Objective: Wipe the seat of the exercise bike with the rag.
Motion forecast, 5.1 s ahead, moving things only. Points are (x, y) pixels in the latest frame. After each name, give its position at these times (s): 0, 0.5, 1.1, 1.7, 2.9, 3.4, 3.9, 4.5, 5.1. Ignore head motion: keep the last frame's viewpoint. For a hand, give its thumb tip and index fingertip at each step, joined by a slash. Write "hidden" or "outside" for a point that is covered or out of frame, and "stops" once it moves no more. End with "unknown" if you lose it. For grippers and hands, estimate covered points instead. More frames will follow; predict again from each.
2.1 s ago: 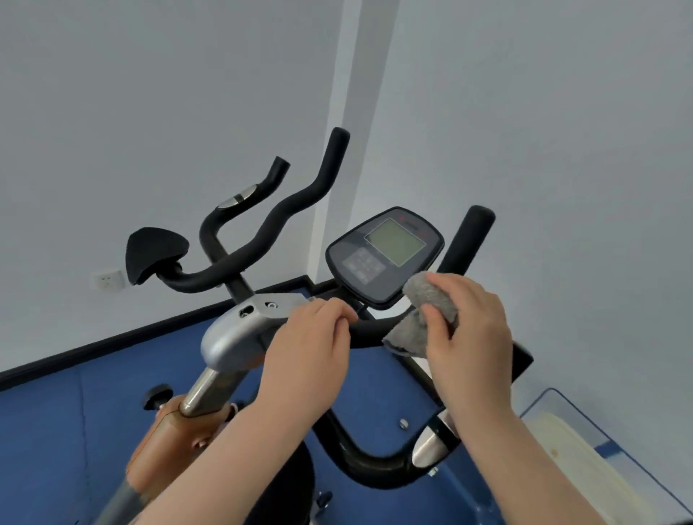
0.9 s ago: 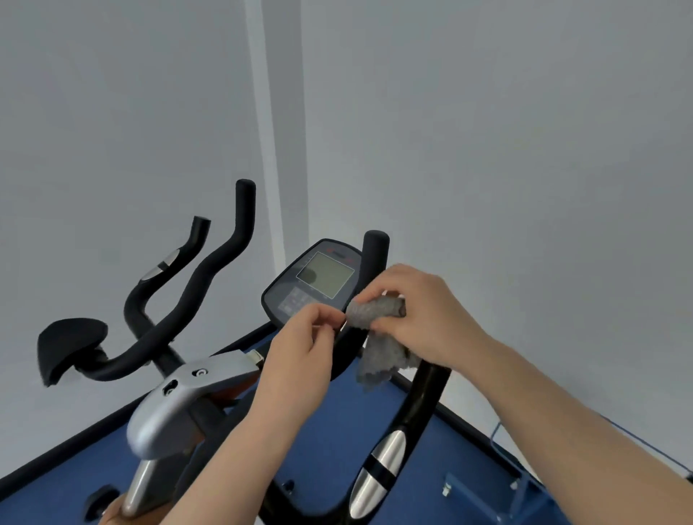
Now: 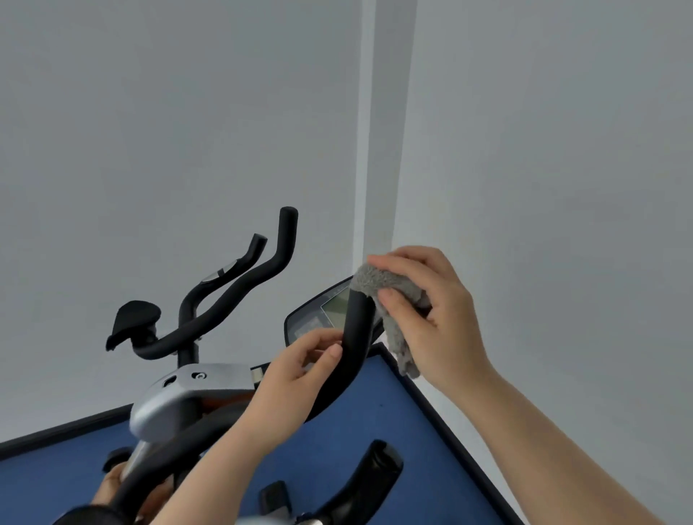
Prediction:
gray rag: (392, 299) (382, 347) (387, 319) (394, 342) (359, 317) (298, 382) (317, 375) (246, 449) (249, 426)
left hand: (339, 345)/(357, 336) (335, 349)/(353, 335) (328, 353)/(348, 342) (324, 351)/(350, 343) (318, 366)/(342, 349) (270, 409)/(295, 385) (250, 410)/(270, 385) (205, 425)/(229, 386) (207, 421)/(227, 387)
right hand: (384, 289)/(369, 261) (370, 349)/(381, 328) (378, 311)/(384, 290) (388, 326)/(397, 308) (347, 321)/(349, 294) (308, 383)/(299, 361) (314, 373)/(307, 349) (259, 419)/(254, 395) (247, 414)/(253, 389)

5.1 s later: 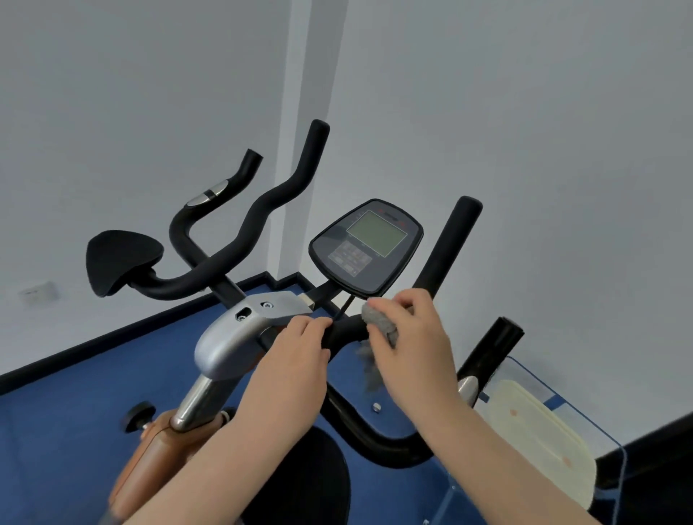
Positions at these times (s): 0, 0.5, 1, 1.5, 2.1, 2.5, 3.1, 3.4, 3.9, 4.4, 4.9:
gray rag: (377, 331) (395, 327) (352, 327) (341, 343) (300, 366) (332, 375) (377, 436) (358, 430) (448, 400) (448, 435) (485, 383)
left hand: (329, 336)/(334, 305) (323, 344)/(318, 327) (300, 367)/(302, 359) (266, 402)/(278, 383) (263, 403)/(279, 391) (282, 397)/(298, 382) (280, 410)/(304, 395) (286, 417)/(314, 401) (362, 373)/(376, 370) (362, 407)/(384, 407) (377, 390)/(397, 394)
right hand: (372, 322)/(368, 301) (381, 299)/(376, 276) (337, 332)/(332, 300) (327, 328)/(314, 300) (296, 371)/(280, 350) (328, 385)/(303, 366) (365, 447)/(341, 435) (344, 438)/(332, 424) (421, 442)/(407, 416) (440, 428)/(442, 403) (476, 378)/(478, 358)

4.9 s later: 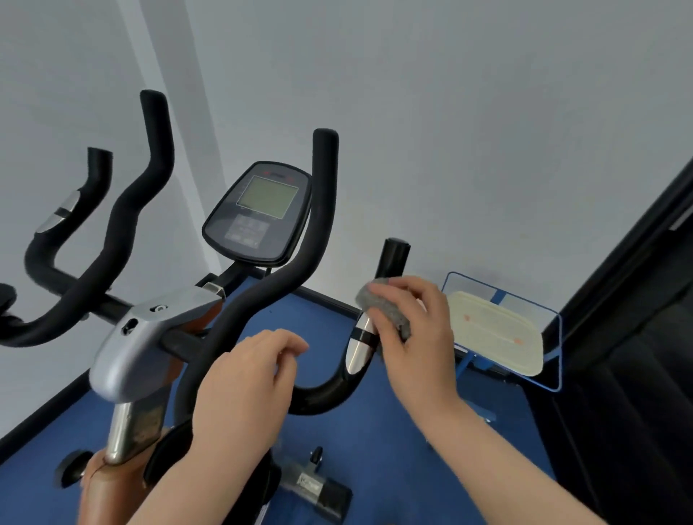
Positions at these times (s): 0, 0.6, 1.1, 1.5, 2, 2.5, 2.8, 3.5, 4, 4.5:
gray rag: (383, 306) (408, 248) (416, 266) (412, 273) (418, 268) (385, 276) (381, 323) (309, 392) (250, 370) (268, 372)
left hand: (288, 350)/(308, 347) (379, 298)/(385, 289) (352, 303)/(369, 295) (356, 306)/(368, 298) (360, 304)/(372, 296) (352, 320)/(365, 322) (350, 334)/(361, 350) (192, 403)/(203, 398) (190, 407)/(195, 420) (187, 398)/(199, 408)
right hand: (374, 305)/(371, 286) (404, 249)/(393, 228) (408, 273)/(423, 255) (393, 285)/(411, 269) (407, 271)/(422, 254) (391, 293)/(382, 293) (373, 326)/(353, 330) (296, 413)/(278, 395) (238, 384)/(239, 373) (253, 385)/(255, 359)

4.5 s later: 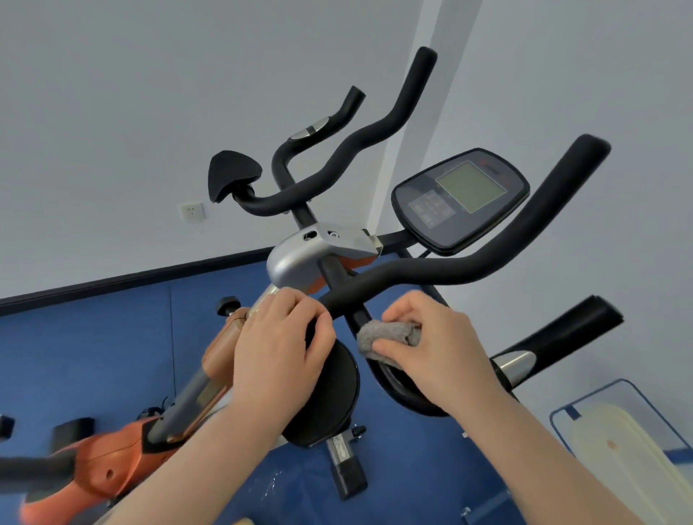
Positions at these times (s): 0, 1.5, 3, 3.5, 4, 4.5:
gray rag: (387, 339) (381, 359) (354, 254) (328, 274) (327, 272) (331, 262)
right hand: (369, 340)/(383, 321) (366, 357)/(376, 349) (330, 241)/(319, 231) (327, 266)/(320, 272) (316, 277)/(317, 265) (334, 266)/(318, 255)

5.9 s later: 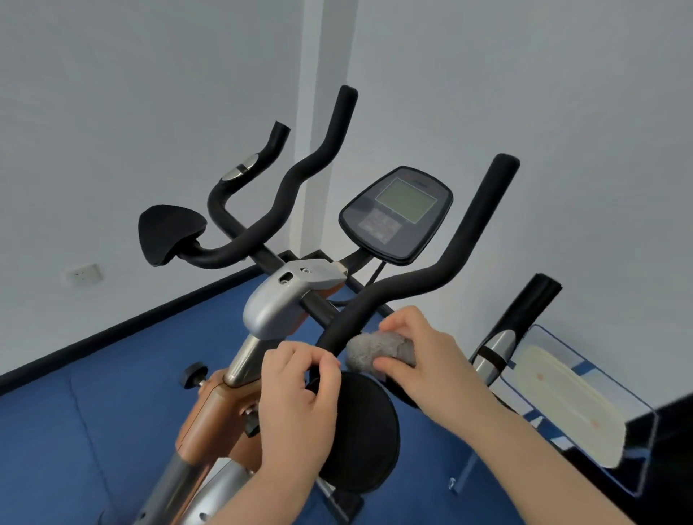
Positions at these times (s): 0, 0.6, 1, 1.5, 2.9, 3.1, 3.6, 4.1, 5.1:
gray rag: (379, 351) (410, 393) (416, 398) (488, 355) (503, 218) (510, 211) (506, 219) (519, 207) (531, 173)
left hand: (328, 359)/(338, 374) (323, 357)/(336, 371) (358, 352)/(366, 362) (380, 354)/(393, 376) (444, 223)/(465, 219) (443, 230)/(461, 228) (449, 240)/(459, 232) (445, 247)/(458, 233) (447, 246)/(462, 233)
right hand: (371, 358)/(372, 334) (414, 395)/(401, 376) (421, 392)/(417, 379) (485, 387)/(464, 367) (493, 234)/(500, 214) (505, 214)/(516, 196) (498, 227)/(514, 206) (513, 208)/(523, 190) (526, 171)/(535, 153)

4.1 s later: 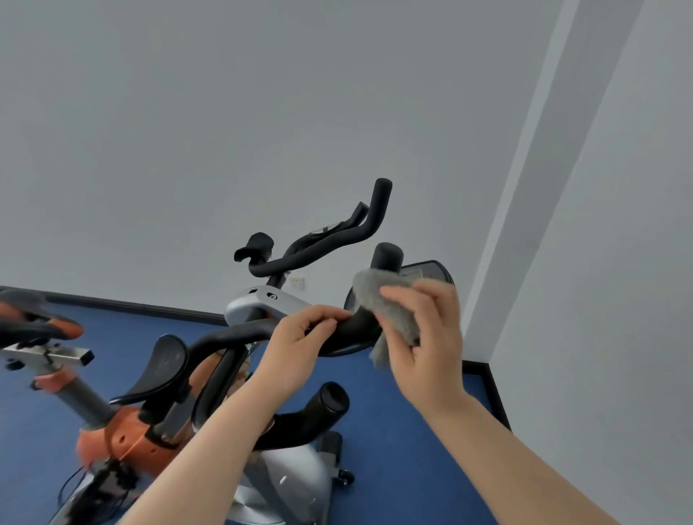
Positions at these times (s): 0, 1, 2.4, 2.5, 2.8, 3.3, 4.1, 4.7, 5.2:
gray rag: (386, 307) (407, 272) (394, 288) (388, 281) (378, 275) (330, 325) (295, 332) (268, 323) (279, 323)
left hand: (329, 321)/(351, 316) (330, 320)/(351, 316) (323, 316)/(342, 322) (323, 321)/(341, 325) (311, 327)/(324, 330) (295, 331)/(315, 331) (268, 333)/(290, 310) (246, 320)/(264, 310) (240, 320)/(260, 311)
right hand: (383, 307)/(386, 287) (404, 269)/(408, 249) (392, 284)/(397, 254) (385, 285)/(391, 252) (379, 268)/(379, 231) (320, 329)/(324, 308) (299, 318)/(307, 299) (263, 343)/(264, 318) (278, 313)/(285, 293)

